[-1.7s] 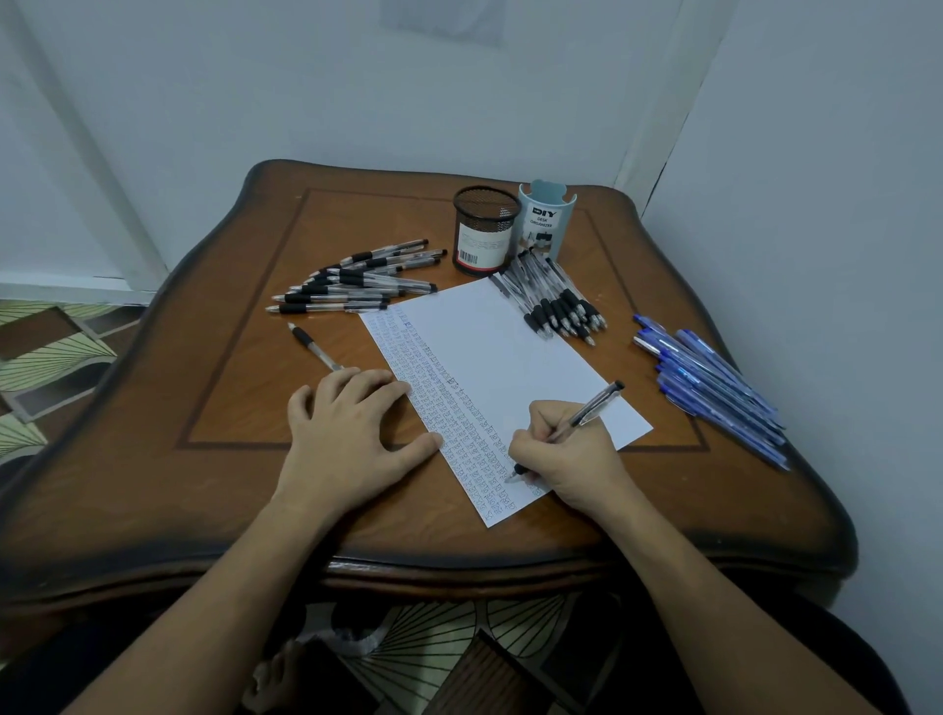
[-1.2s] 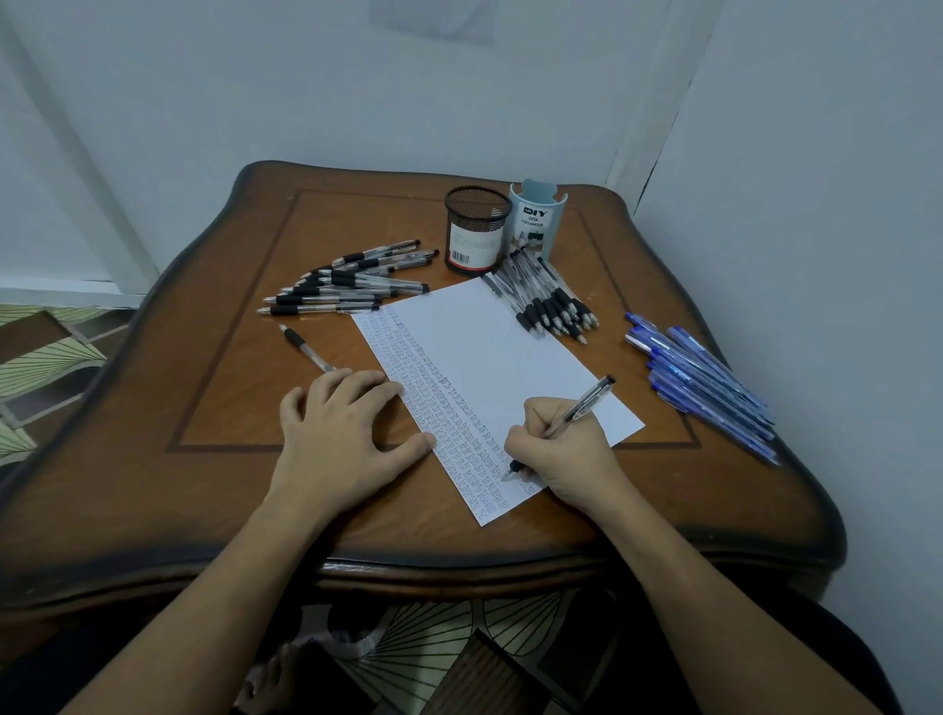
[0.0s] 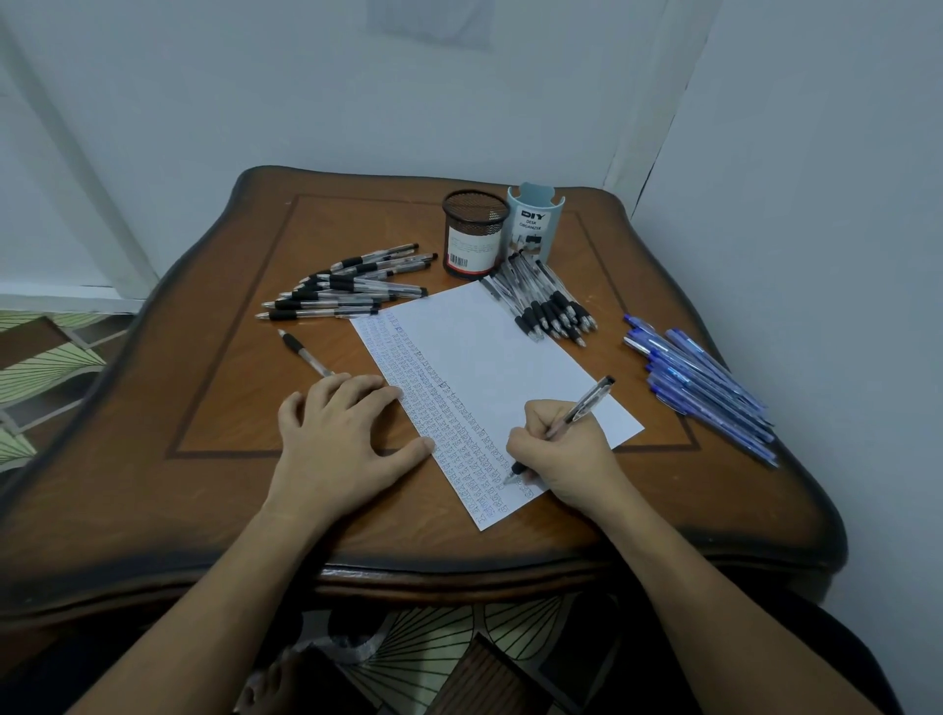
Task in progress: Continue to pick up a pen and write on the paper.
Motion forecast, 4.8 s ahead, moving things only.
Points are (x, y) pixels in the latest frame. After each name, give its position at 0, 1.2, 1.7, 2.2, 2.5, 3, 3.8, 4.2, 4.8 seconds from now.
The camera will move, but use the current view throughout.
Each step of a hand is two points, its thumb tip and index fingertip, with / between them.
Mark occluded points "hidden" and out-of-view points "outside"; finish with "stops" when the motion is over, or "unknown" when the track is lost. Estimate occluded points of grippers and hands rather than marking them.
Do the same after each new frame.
clear pen with black grip: (561, 426) (566, 265) (561, 285) (569, 287) (570, 287) (570, 291) (579, 297) stops
clear pen with black grip: (306, 355) (306, 355) (306, 355) (306, 355) (306, 355) (306, 355) (305, 359) (428, 320) (548, 369)
left hand: (430, 437)/(402, 390) (429, 434)/(403, 389) (429, 435)/(401, 391) (424, 436)/(364, 365) (407, 438)/(327, 360) (389, 436)/(330, 373) (353, 451)/(322, 373) (361, 449)/(352, 379) (459, 483)/(442, 396)
right hand: (511, 437)/(552, 446) (566, 273)/(563, 246) (568, 277)/(563, 270) (574, 280)/(568, 284) (584, 286)/(576, 277) (586, 291)/(575, 288) (342, 384)/(353, 374) (456, 279)/(448, 285) (531, 298)/(506, 305)

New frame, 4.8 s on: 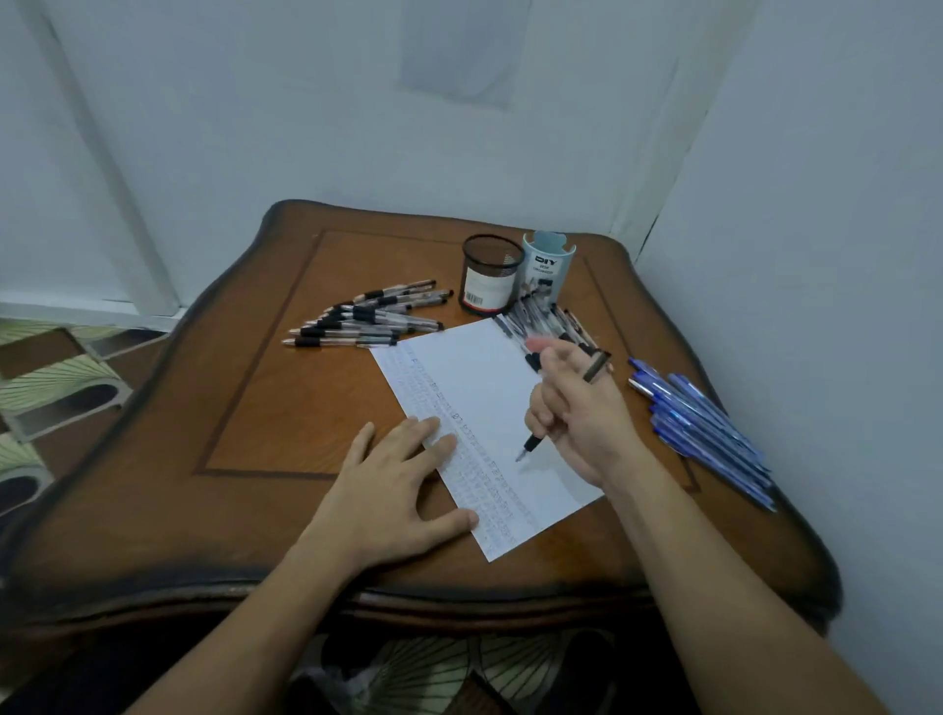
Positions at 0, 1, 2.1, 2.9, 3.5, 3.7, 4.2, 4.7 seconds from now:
clear pen with black grip: (563, 408) (567, 456) (580, 478) (574, 477) (582, 474) (581, 477) (587, 472) (576, 454)
right hand: (547, 341)/(523, 346) (540, 433)/(544, 380) (507, 480)/(538, 495) (516, 489)/(548, 502) (521, 487)/(551, 499) (519, 488)/(554, 501) (524, 485)/(560, 499) (563, 406)/(538, 436)

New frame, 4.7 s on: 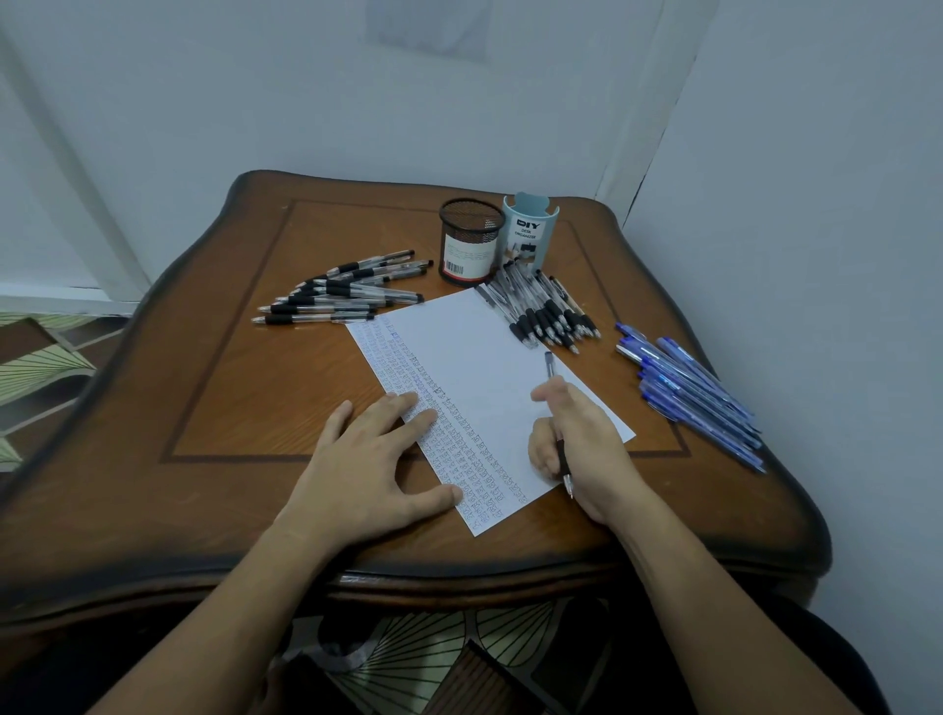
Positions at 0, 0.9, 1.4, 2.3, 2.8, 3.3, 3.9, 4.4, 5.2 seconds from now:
clear pen with black grip: (558, 423) (559, 348) (567, 303) hidden hidden hidden hidden hidden hidden
clear pen with black grip: hidden hidden hidden (384, 293) (448, 261) (516, 363) (507, 382) (514, 406) (511, 409)
white sheet of paper with writing: (480, 397) (480, 397) (480, 397) (480, 397) (445, 392) (431, 371) stops
left hand: (460, 487)/(438, 402) (457, 488)/(437, 397) (456, 479)/(428, 401) (423, 458)/(393, 378) (420, 450)/(371, 371) (415, 428)/(362, 362) (423, 439)/(364, 360) (420, 435)/(368, 363) (416, 439)/(390, 381)
right hand: (547, 375)/(522, 407) (552, 348)/(533, 340) (567, 291)/(564, 283) (418, 295)/(410, 292) (468, 230)/(469, 230) (518, 305)/(502, 302) (476, 353)/(475, 380) (449, 419)/(482, 439) (453, 430)/(488, 443)

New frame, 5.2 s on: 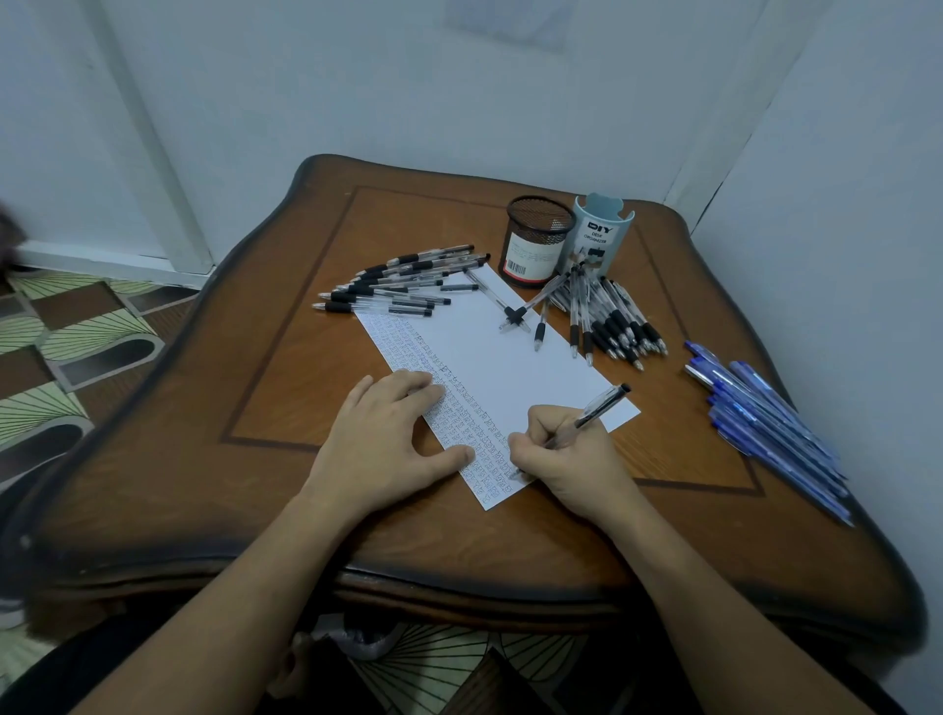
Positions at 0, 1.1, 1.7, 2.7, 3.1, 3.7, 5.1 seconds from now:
clear pen with black grip: (575, 426) (580, 425) (580, 424) (588, 417) (575, 400) (563, 375) (556, 329)
right hand: (511, 441)/(546, 459) (517, 436)/(556, 456) (519, 436)/(560, 455) (522, 425)/(548, 449) (578, 350)/(538, 367) (560, 350)/(536, 345) (419, 311)/(413, 310)

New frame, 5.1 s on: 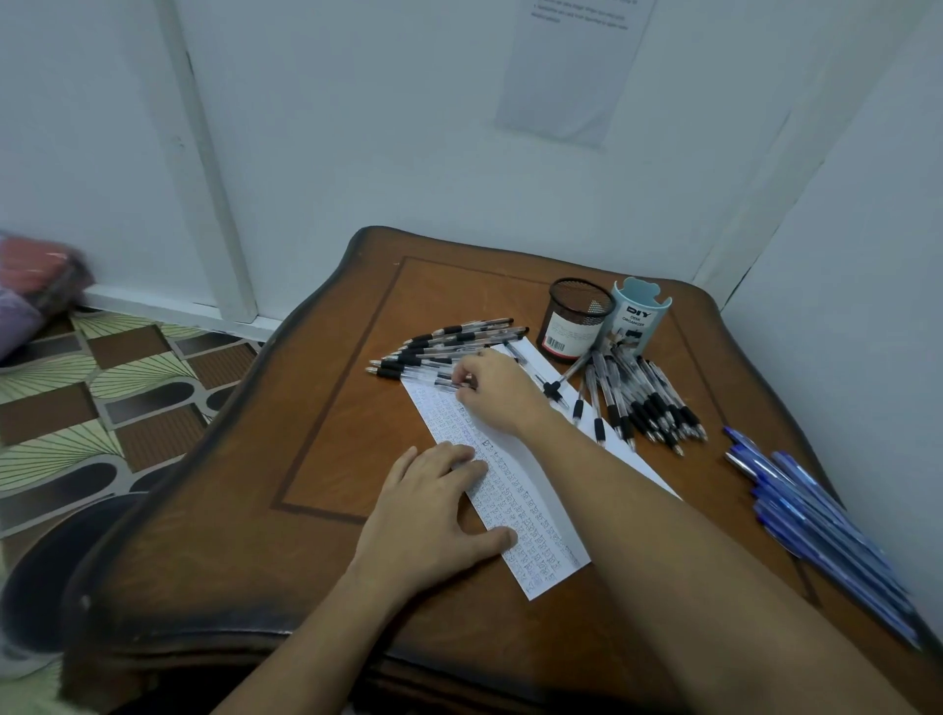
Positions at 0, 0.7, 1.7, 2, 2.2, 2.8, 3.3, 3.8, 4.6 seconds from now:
clear pen with black grip: (430, 374) (598, 398) (630, 520) (635, 528) (628, 526) (633, 521) (632, 521) (635, 522) (619, 500)
right hand: (464, 383)/(457, 382) (627, 356)/(615, 358) (582, 494)/(574, 515) (555, 528)/(590, 558) (554, 535)/(591, 563) (561, 530)/(595, 556) (562, 531)/(599, 556) (567, 536)/(603, 556) (620, 450)/(582, 449)

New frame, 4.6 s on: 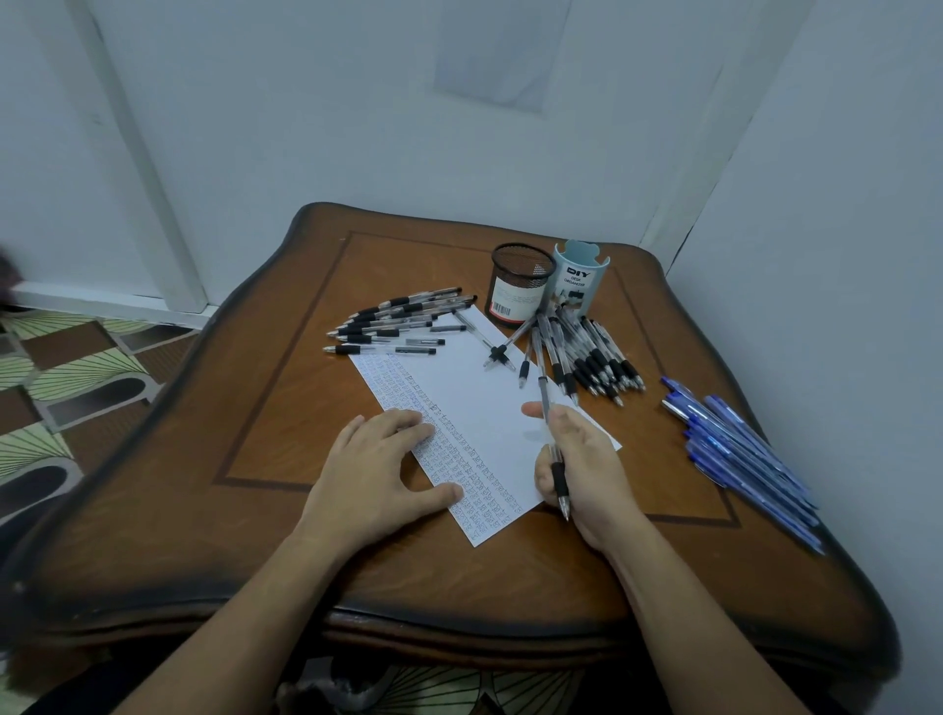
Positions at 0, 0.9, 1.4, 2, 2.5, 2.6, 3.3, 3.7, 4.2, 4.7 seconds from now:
clear pen with black grip: (554, 447) (569, 389) hidden hidden hidden hidden hidden hidden hidden hidden
white sheet of paper with writing: (479, 414) (483, 423) (484, 438) stops
bunch of black-grip pens: (589, 354) (589, 354) (569, 340) (582, 343) (577, 341) (579, 340) (590, 343) stops
left hand: (461, 486)/(437, 417) (459, 496)/(441, 438) (452, 487)/(441, 457) (452, 488)/(442, 446) (451, 488)/(443, 443) (451, 487)/(443, 443) (454, 487)/(444, 445) (454, 488)/(444, 446) (450, 488)/(435, 417) (448, 487)/(410, 404)
right hand: (553, 400)/(519, 403) (560, 362)/(561, 338) (552, 341)/(560, 337) (507, 366)/(507, 355) (541, 377)/(535, 362) (550, 378)/(541, 360) (515, 360)/(510, 350) (551, 369)/(538, 367) (582, 371)/(562, 357) (538, 372)/(532, 353)

